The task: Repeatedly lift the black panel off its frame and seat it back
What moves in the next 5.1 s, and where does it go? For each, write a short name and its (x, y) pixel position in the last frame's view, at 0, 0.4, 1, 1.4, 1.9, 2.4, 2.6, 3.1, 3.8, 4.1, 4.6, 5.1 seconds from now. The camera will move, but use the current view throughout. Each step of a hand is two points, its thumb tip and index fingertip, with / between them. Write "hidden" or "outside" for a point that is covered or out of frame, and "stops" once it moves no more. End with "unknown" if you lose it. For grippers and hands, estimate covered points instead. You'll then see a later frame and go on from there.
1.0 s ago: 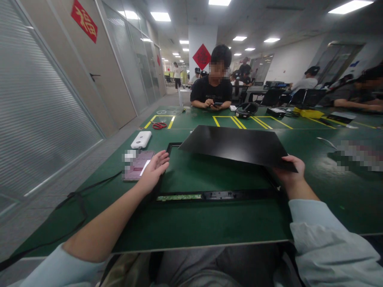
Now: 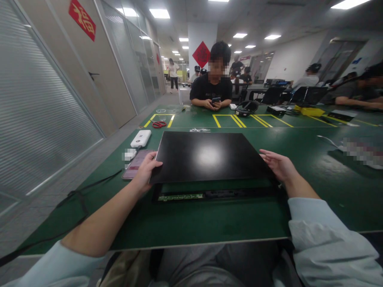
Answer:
left hand: (163, 164)/(161, 154) (164, 166)/(161, 157) (170, 168)/(165, 159) (171, 168)/(166, 160) (174, 167)/(168, 159) stops
right hand: (264, 157)/(261, 150) (264, 157)/(267, 148) (266, 158)/(271, 148) (266, 159)/(271, 149) (267, 159)/(270, 149) (269, 160)/(267, 149) (269, 160)/(267, 149) (267, 160)/(265, 150) (268, 160)/(264, 153) (267, 159)/(263, 154) (269, 157)/(265, 153) (264, 164)/(259, 161)

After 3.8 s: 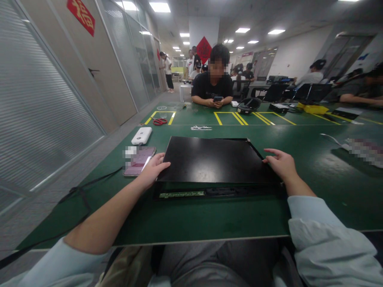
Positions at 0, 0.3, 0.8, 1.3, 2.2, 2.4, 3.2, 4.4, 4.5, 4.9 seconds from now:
right hand: (268, 159)/(264, 151) (267, 158)/(263, 152) (269, 155)/(265, 152) (264, 162)/(259, 159) stops

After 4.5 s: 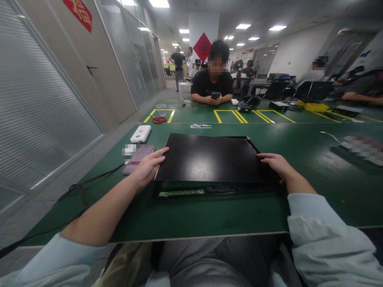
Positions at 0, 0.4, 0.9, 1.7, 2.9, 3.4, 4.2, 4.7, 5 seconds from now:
left hand: (166, 160)/(169, 148) (167, 163)/(171, 150) (169, 162)/(171, 151) (168, 165)/(169, 156) stops

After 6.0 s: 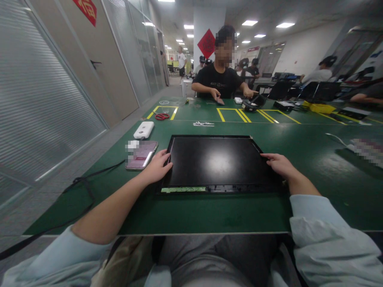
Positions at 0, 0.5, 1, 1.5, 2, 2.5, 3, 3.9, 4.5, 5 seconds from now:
left hand: (172, 163)/(173, 155) (172, 163)/(173, 155) (169, 162)/(171, 152) (167, 162)/(173, 153) (168, 157)/(169, 143) (168, 156)/(165, 143) (171, 155)/(164, 143) (172, 155)/(175, 152) (180, 161)/(176, 155) (179, 159)/(176, 154)

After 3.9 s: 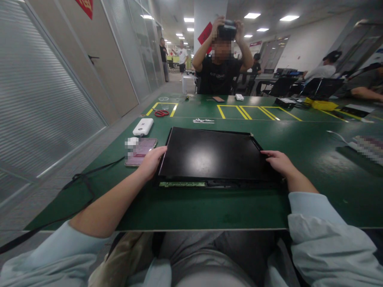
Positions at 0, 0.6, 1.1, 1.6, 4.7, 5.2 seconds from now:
left hand: (171, 152)/(174, 149) (179, 158)/(175, 152) (178, 156)/(175, 151) (176, 156)/(174, 148) (175, 161)/(180, 158) (175, 159)/(178, 153)
right hand: (267, 161)/(259, 153) (267, 161)/(259, 153) (265, 158)/(261, 151) (262, 153)/(262, 150) unknown

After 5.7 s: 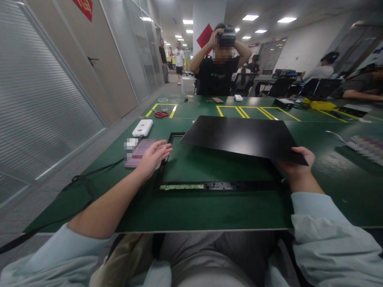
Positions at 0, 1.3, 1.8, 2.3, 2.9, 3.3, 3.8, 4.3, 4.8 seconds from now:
black flat panel: (244, 137) (211, 150) (210, 154) (213, 153) (215, 154) stops
left hand: (167, 147)/(167, 142) (166, 149)/(166, 139) (167, 154)/(162, 145) (169, 154)/(167, 146) (172, 154)/(172, 147) (172, 152)/(171, 145) (173, 154)/(170, 145) stops
right hand: (293, 149)/(292, 140) (272, 151)/(268, 145) (270, 152)/(266, 145) (271, 151)/(267, 146) (271, 152)/(267, 148) (270, 152)/(266, 148) (271, 153)/(266, 148) (271, 153)/(266, 150) (274, 152)/(268, 149)

